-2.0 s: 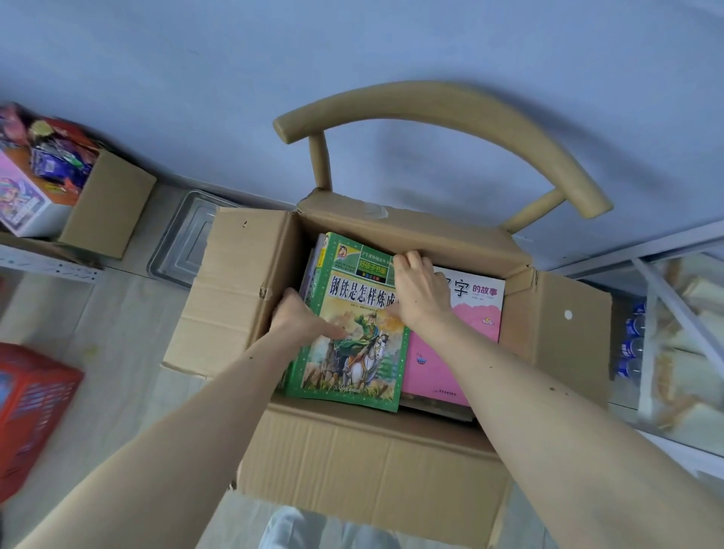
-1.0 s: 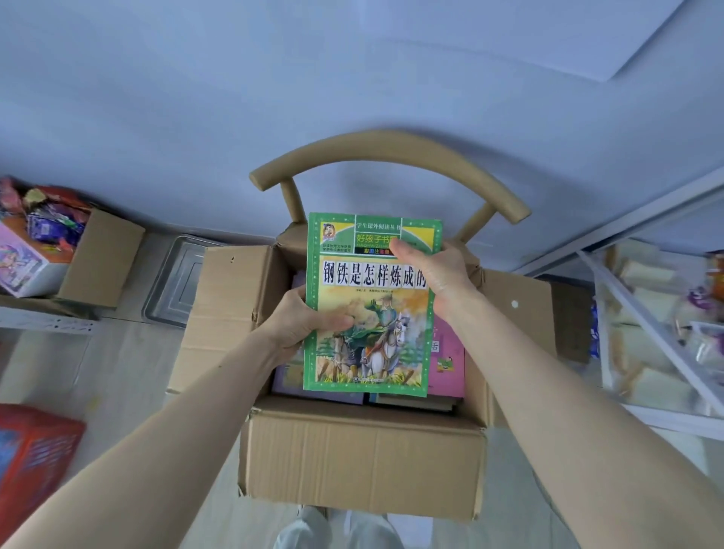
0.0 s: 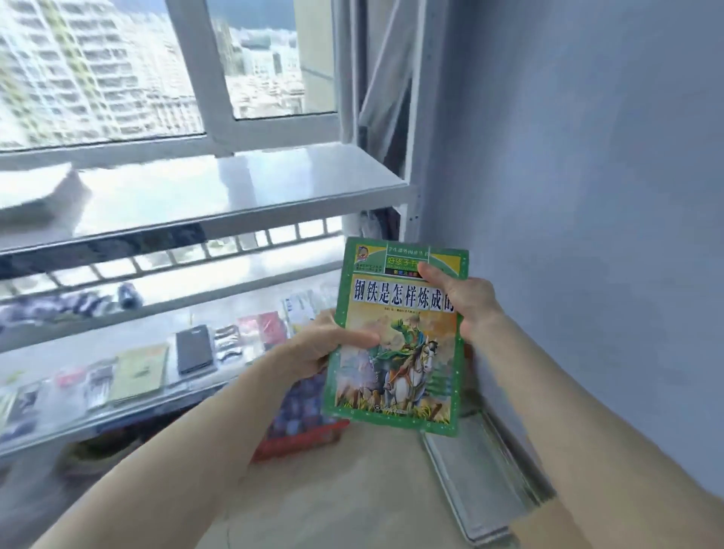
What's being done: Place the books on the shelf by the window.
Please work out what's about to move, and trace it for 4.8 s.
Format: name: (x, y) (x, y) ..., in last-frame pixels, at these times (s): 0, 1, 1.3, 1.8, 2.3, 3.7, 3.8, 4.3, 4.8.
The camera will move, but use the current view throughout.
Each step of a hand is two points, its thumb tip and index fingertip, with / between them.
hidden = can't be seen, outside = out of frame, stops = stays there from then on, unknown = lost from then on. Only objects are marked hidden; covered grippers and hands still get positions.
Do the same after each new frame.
stack of books with green horse-rider cover: (398, 336) outside (5, 117) (40, 122) (106, 170) (114, 171) stops
left hand: (378, 353)/(383, 334) (61, 151)/(42, 129) (81, 172)/(53, 147) (88, 154)/(80, 159) (118, 177)/(92, 185) (260, 172)/(255, 162) (302, 202)/(306, 192) (486, 432)/(478, 417) outside
right hand: (411, 262)/(430, 279) (47, 85)/(76, 84) (78, 109)/(96, 103) (95, 132)/(131, 140) (123, 170)/(161, 181) (298, 180)/(306, 180) (341, 213)/(350, 210) (557, 510)/(573, 517) outside

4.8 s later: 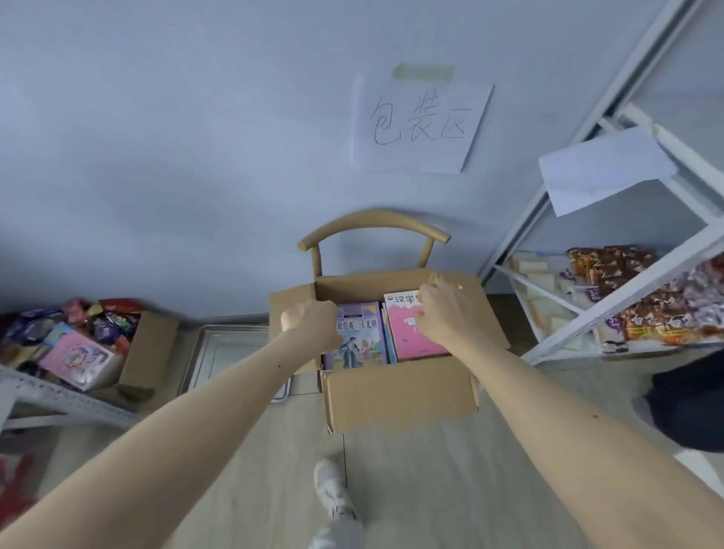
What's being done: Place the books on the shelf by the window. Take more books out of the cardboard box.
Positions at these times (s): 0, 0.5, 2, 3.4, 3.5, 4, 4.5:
left hand: (336, 332)/(326, 325) (377, 314)/(369, 313) (418, 330)/(393, 335) outside unknown
right hand: (418, 308)/(423, 300) (424, 304)/(428, 299) (421, 337)/(417, 308) unknown

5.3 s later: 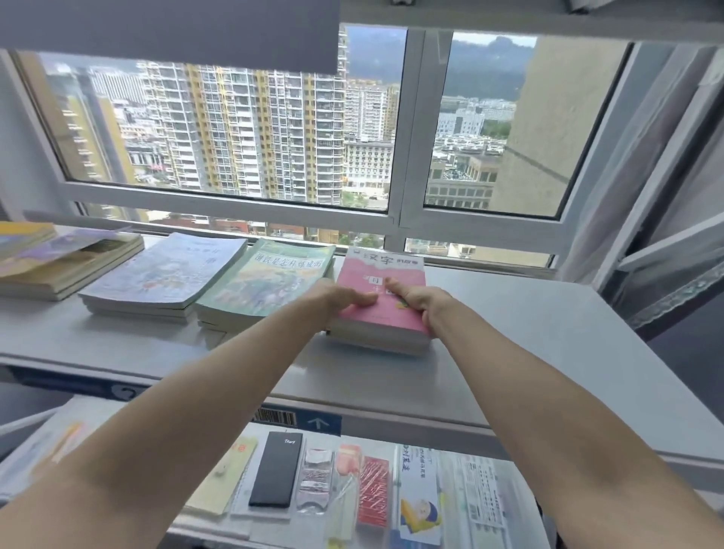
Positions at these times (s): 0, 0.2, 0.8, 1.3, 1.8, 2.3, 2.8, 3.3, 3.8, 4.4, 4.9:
left hand: (381, 296)/(353, 299) (377, 292)/(342, 294) (369, 292)/(333, 301) (374, 281)/(347, 271) (545, 331)/(525, 313) unknown
right hand: (376, 278)/(396, 305) (370, 281)/(399, 300) (384, 293)/(408, 303) (415, 278)/(429, 307) (624, 427)/(636, 445) unknown

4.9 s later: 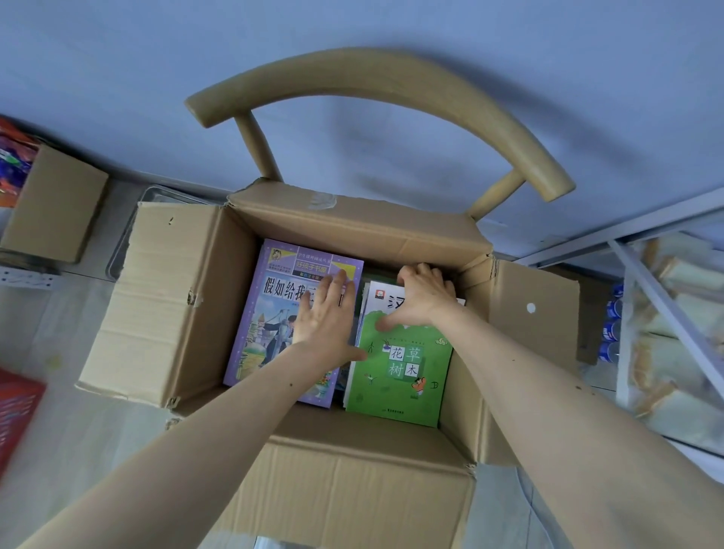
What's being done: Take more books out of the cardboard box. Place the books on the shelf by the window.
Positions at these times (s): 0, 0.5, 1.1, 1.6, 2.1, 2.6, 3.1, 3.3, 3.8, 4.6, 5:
stack of books with green and white Hanzi cover: (402, 355) (402, 344) (104, 353) hidden hidden hidden hidden hidden hidden hidden hidden
left hand: (366, 353)/(348, 276) (390, 367)/(374, 320) (93, 381)/(117, 298) unknown
right hand: (376, 328)/(399, 284) (380, 324)/(392, 287) (11, 142)/(230, 12) unknown

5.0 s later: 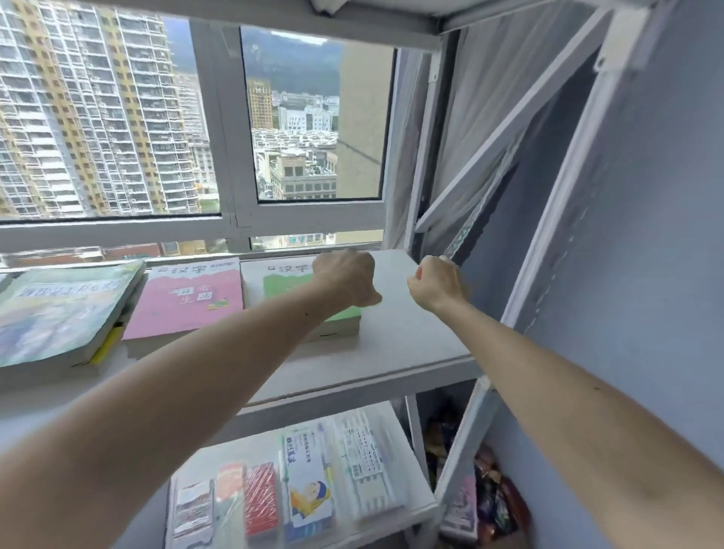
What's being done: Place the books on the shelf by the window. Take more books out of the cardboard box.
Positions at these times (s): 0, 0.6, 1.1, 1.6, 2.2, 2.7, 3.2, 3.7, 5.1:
stack of books with purple cover: hidden hidden hidden hidden outside outside outside outside (537, 393)
left hand: (374, 290)/(356, 282) outside unknown
right hand: (419, 277)/(422, 281) outside unknown

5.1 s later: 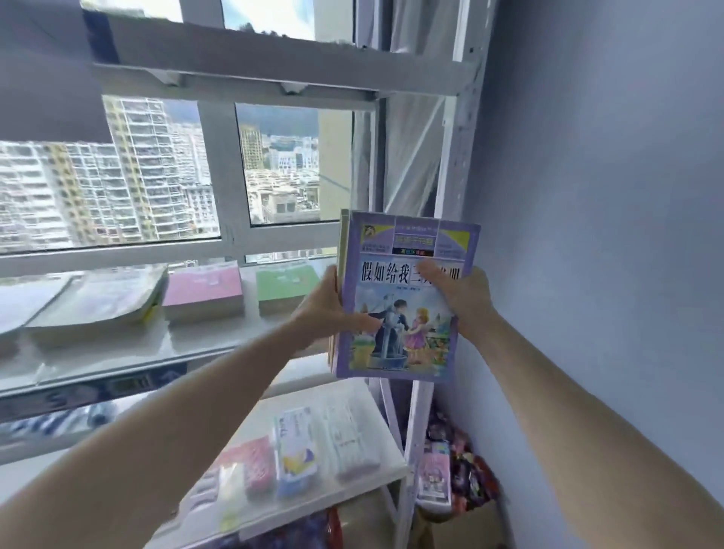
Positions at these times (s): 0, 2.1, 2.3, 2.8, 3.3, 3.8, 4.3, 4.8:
stack of books with purple cover: (403, 297) (363, 277) (363, 277) (359, 273) (359, 273) hidden hidden hidden
left hand: (379, 322)/(352, 281) (359, 270)/(339, 275) (358, 269)/(336, 274) (361, 263)/(342, 258) (476, 394)/(451, 376) outside outside outside
right hand: (417, 258)/(433, 256) (357, 263)/(372, 267) (358, 260)/(377, 265) (380, 251)/(395, 259) (490, 345)/(511, 362) unknown

